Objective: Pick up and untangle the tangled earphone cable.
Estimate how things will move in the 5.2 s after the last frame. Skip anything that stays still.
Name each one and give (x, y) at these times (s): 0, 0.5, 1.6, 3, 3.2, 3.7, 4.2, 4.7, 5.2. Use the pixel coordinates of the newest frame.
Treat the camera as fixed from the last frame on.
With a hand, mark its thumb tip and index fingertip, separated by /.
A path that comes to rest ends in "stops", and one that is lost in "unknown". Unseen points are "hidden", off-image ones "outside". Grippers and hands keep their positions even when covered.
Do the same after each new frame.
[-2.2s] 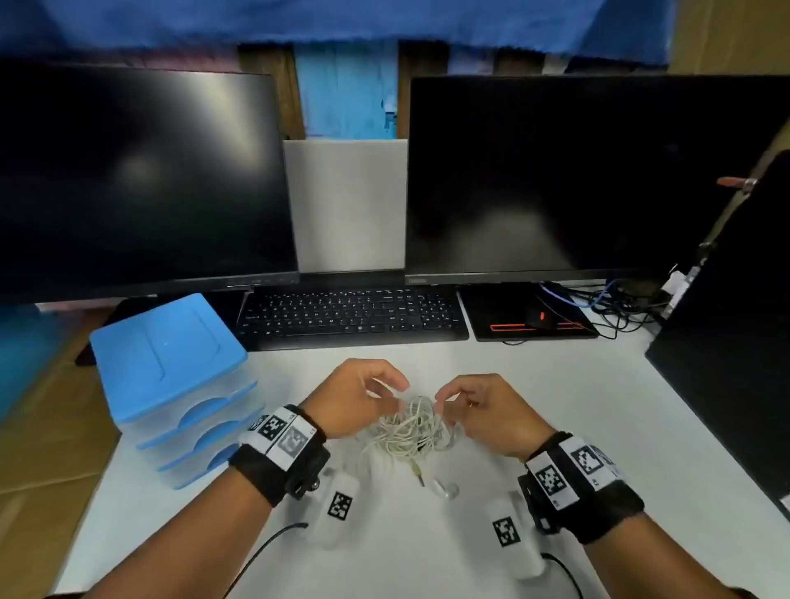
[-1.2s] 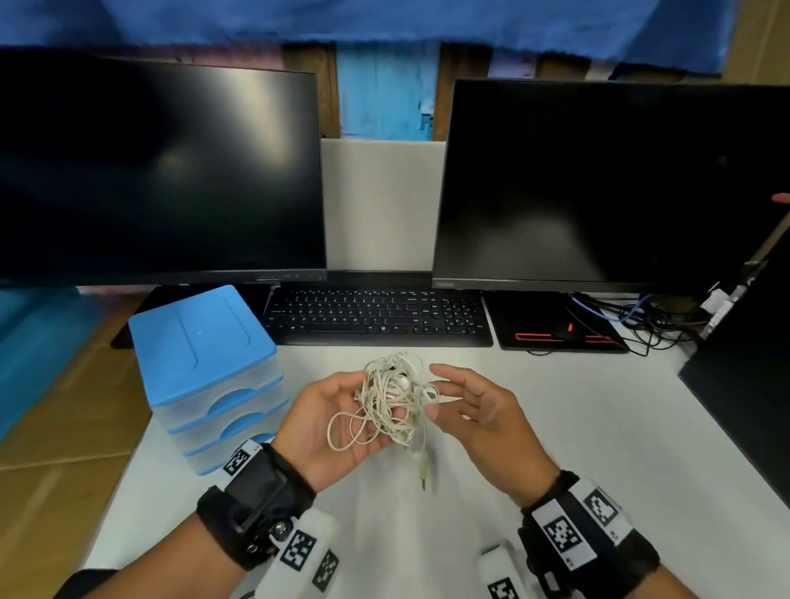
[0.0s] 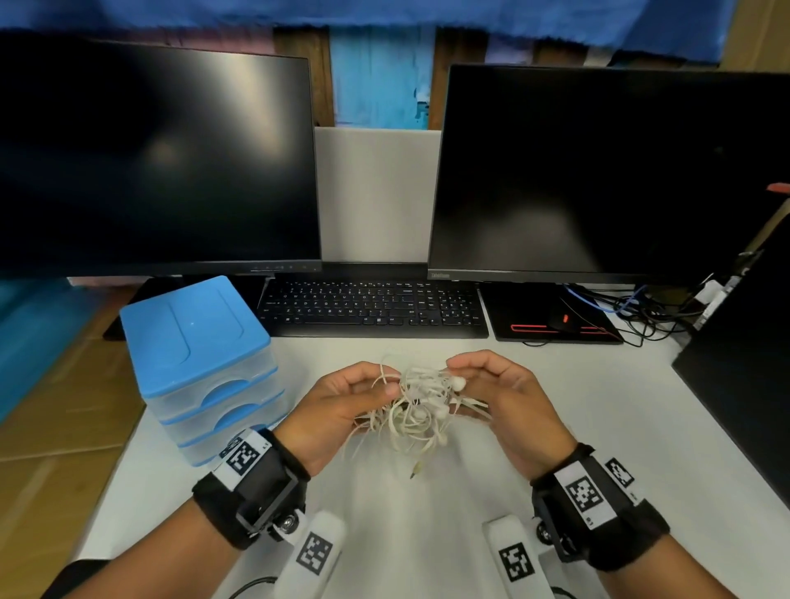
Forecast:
tangled white earphone cable: (417, 405) (409, 408) (419, 399) (396, 411) (402, 426) (398, 412) (395, 411) (395, 407) (433, 399)
left hand: (398, 389)/(401, 378) (378, 358)/(397, 362) (395, 389)/(407, 383) (421, 410)/(392, 355) (404, 402)/(398, 396) (381, 384)/(395, 391) (367, 374)/(407, 386) (368, 373)/(404, 381) (358, 374)/(367, 359)
right hand: (455, 386)/(446, 369) (432, 391)/(426, 400) (449, 386)/(449, 357) (420, 404)/(419, 407) (432, 389)/(435, 402) (466, 357)/(464, 364) (438, 383)/(437, 378) (454, 377)/(449, 384) (504, 330)/(499, 337)

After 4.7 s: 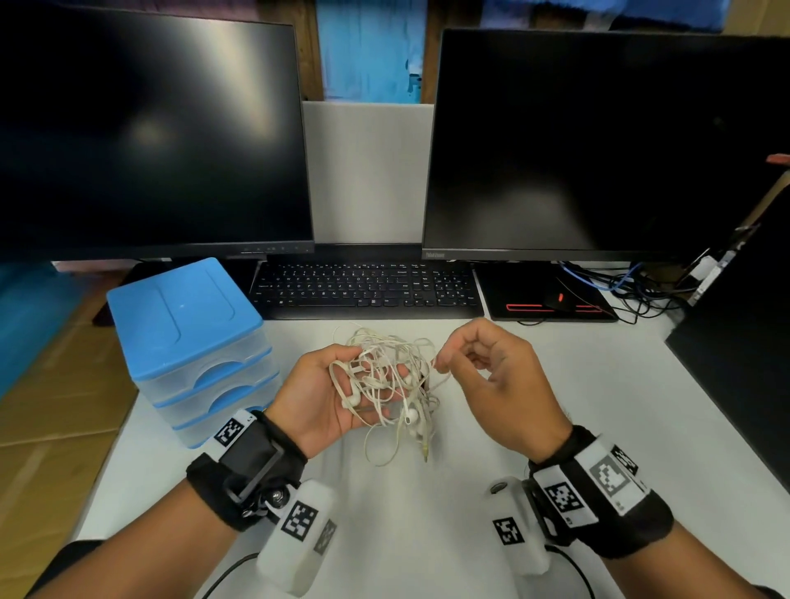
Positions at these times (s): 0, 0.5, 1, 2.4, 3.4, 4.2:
tangled white earphone cable: (390, 385) (428, 376) (431, 436) (406, 395) (395, 413) (398, 408)
left hand: (362, 352)/(399, 360) (353, 354)/(361, 339) (413, 366)/(414, 369) (394, 345)/(409, 344) (414, 373)/(417, 353) (383, 360)/(391, 358)
right hand: (449, 355)/(444, 361) (499, 307)/(494, 313) (519, 297)/(506, 300) (427, 376)/(438, 349) (417, 385)/(424, 382) (442, 384)/(445, 387)

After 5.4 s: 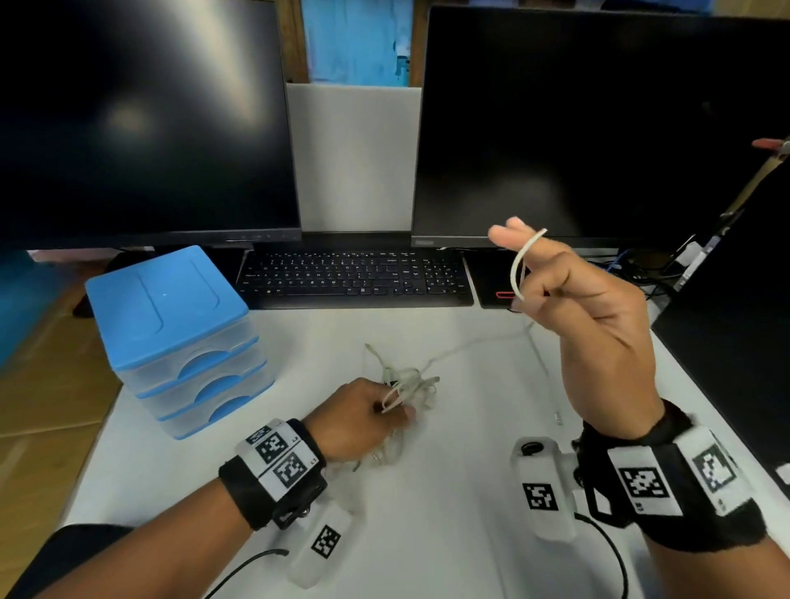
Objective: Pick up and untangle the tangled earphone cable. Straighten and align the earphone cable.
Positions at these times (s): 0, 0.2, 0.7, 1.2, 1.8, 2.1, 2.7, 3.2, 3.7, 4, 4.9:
tangled white earphone cable: (402, 395) (392, 381) (389, 388) (396, 419) (388, 391) (386, 392) (402, 380) (400, 376) (394, 376) (387, 384) (379, 395)
left hand: (410, 411)/(394, 436) (400, 383)/(385, 404) (386, 348)/(406, 379) (407, 381)/(409, 416) (368, 326)/(370, 375) (372, 329)/(376, 376) (346, 321)/(358, 354) (329, 311)/(312, 333) (319, 312)/(311, 331) (300, 305)/(300, 325) (311, 331)/(321, 341)
right hand: (525, 299)/(522, 316) (502, 287)/(496, 297) (459, 327)/(453, 330) (414, 378)/(413, 387) (452, 335)/(449, 339) (433, 345)/(431, 350) (462, 324)/(460, 336) (489, 324)/(488, 333) (576, 279)/(580, 278) (511, 337)/(513, 343) (545, 326)/(549, 335)

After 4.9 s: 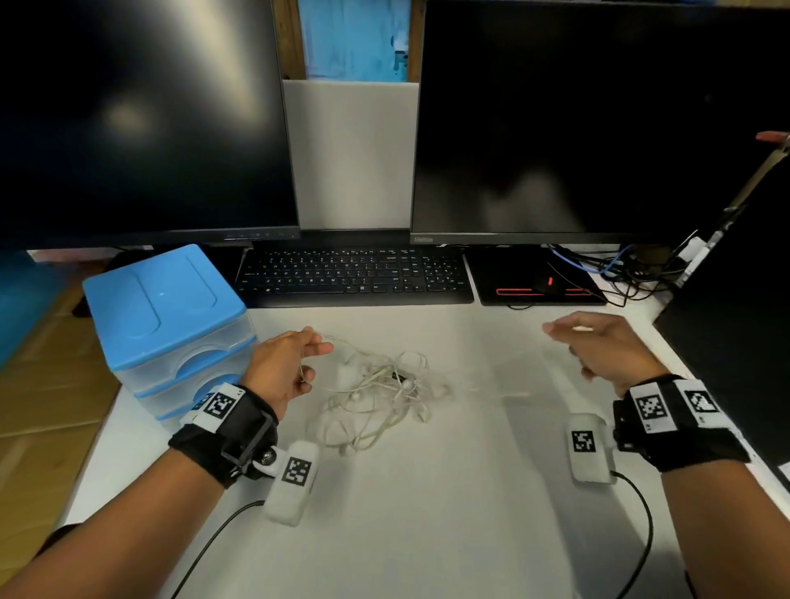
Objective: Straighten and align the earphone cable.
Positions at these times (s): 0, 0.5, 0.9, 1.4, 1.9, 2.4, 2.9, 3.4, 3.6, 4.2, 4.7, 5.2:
tangled white earphone cable: (378, 393) (380, 398) (382, 398) (373, 399) (380, 397) (394, 398) (375, 392) (369, 362) (367, 361) (394, 405) stops
left hand: (310, 329)/(320, 340) (333, 336)/(346, 351) (329, 333)/(343, 349) (332, 334)/(335, 352) (370, 356)/(378, 359) (392, 347)/(396, 340) (329, 322)/(320, 301) (439, 394)/(437, 383) (434, 392)/(426, 395) (411, 365)/(417, 366) (418, 373)/(424, 377) (407, 352)/(413, 363)
right hand: (545, 323)/(550, 332) (437, 374)/(435, 363) (455, 363)/(446, 371) (514, 298)/(518, 308) (495, 301)/(490, 311) (494, 286)/(488, 301) (551, 285)/(546, 284) (518, 303)/(520, 297) (509, 309)/(500, 315) (422, 356)/(420, 375) (429, 359)/(425, 372) (448, 360)/(451, 348)

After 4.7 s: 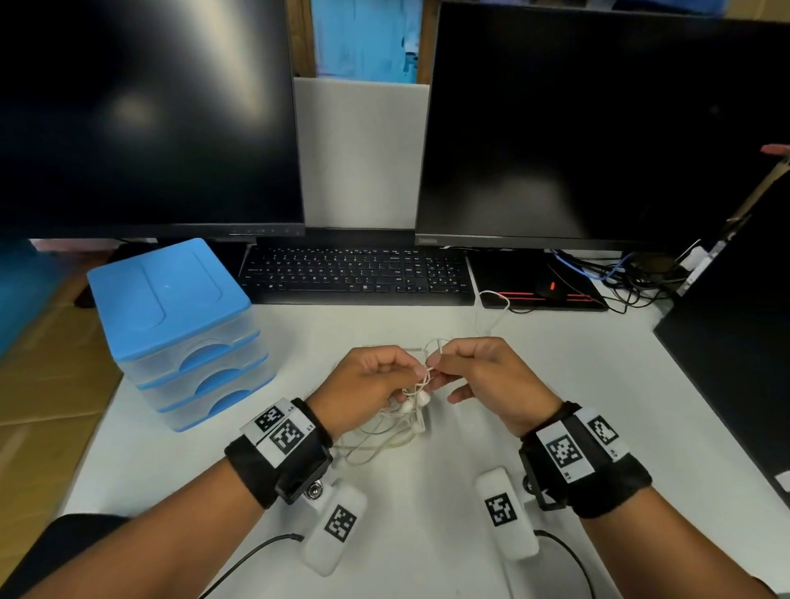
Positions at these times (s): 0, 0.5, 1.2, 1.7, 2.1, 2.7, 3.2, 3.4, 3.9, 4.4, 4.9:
tangled white earphone cable: (400, 410) (398, 406) (394, 424) (400, 430) (391, 408) (380, 398) (384, 400) (397, 409) (388, 417) (387, 415) (396, 401)
left hand: (421, 373)/(427, 377) (410, 352)/(416, 363) (411, 349)/(415, 359) (438, 383)/(438, 393) (361, 307)/(370, 317) (317, 325)/(322, 326) (375, 346)/(351, 318) (407, 376)/(390, 379) (395, 393)/(395, 381) (383, 399)/(391, 396) (406, 392)/(410, 379)
right hand: (431, 359)/(427, 372) (450, 361)/(454, 349) (407, 390)/(419, 397) (426, 378)/(437, 406) (422, 358)/(424, 384) (594, 253)/(577, 237) (527, 316)/(536, 312) (445, 373)/(440, 380) (394, 396)/(401, 405) (385, 412)/(409, 414) (412, 382)/(409, 395)

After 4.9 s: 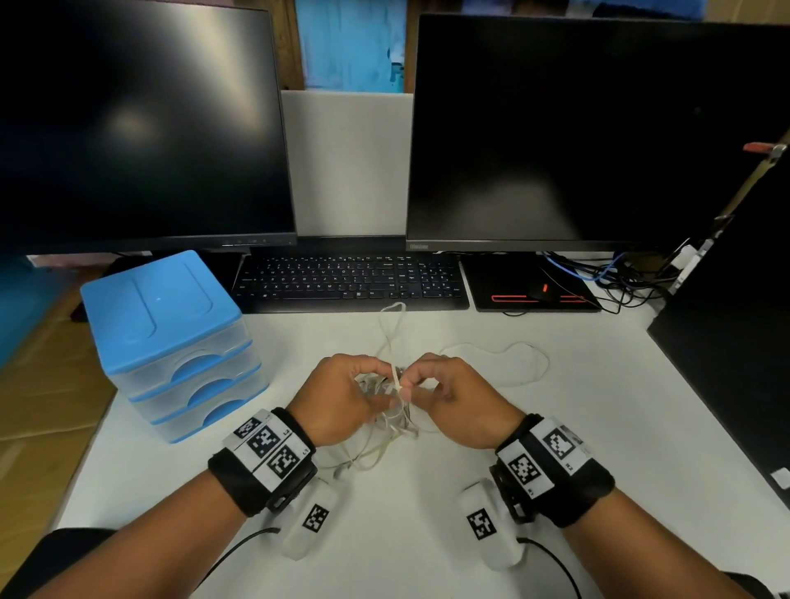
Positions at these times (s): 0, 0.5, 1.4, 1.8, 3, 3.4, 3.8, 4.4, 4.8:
tangled white earphone cable: (388, 408) (385, 420) (388, 425) (397, 422) (404, 405) (409, 417) (420, 428) (405, 417) (400, 409)
left hand: (398, 398)/(402, 385) (398, 378)/(388, 382) (374, 371)/(368, 380) (398, 372)/(387, 385) (384, 375)/(364, 378) (397, 368)/(401, 370) (421, 425)/(378, 436) (406, 384)/(396, 383) (396, 369)/(366, 370)
right hand: (403, 387)/(401, 401) (438, 340)/(439, 355) (548, 253)/(534, 290) (436, 344)/(456, 289) (447, 326)/(435, 345) (406, 357)/(406, 372) (446, 331)/(439, 343) (446, 308)/(437, 326) (437, 324)/(434, 337)

